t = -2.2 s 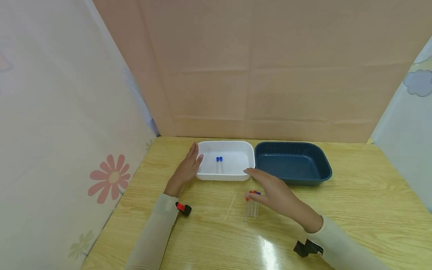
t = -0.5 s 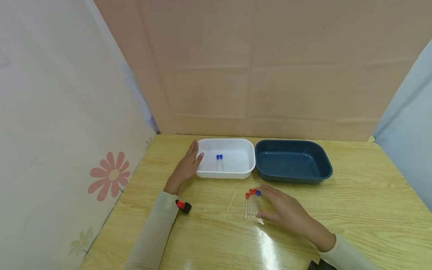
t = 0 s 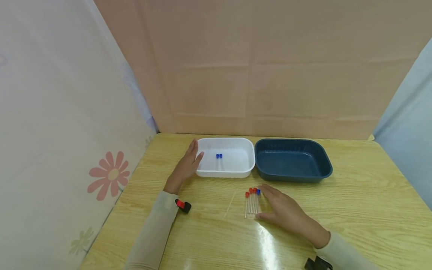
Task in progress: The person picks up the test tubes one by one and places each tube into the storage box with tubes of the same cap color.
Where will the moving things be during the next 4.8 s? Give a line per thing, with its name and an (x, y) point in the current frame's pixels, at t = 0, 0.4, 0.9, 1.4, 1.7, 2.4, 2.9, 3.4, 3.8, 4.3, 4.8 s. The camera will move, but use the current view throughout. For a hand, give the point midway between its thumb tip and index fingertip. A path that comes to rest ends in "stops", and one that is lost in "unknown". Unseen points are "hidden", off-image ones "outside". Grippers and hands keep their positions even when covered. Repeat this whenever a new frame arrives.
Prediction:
blue-capped test tube: (257, 202) (257, 202) (257, 202) (258, 203) (259, 203) (257, 203) (255, 203) (251, 202) (249, 202) (246, 198) (242, 191)
right hand: (262, 203) (262, 204) (261, 204) (262, 205) (262, 204) (261, 204) (258, 204) (255, 203) (253, 202) (249, 197) (246, 191)

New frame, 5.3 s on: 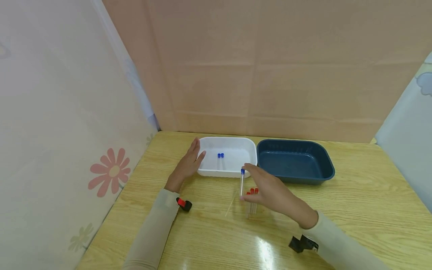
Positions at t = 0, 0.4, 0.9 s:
blue-capped test tube: (242, 184) (241, 179) (239, 171)
right hand: (246, 184) (244, 179) (242, 171)

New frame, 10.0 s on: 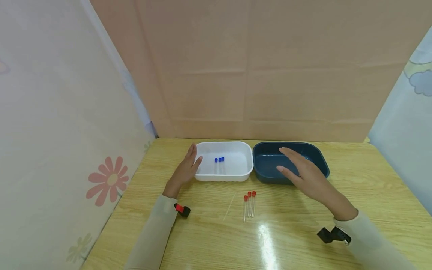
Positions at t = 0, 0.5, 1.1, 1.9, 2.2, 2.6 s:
right hand: (284, 161) (302, 159) (316, 156) (324, 152) stops

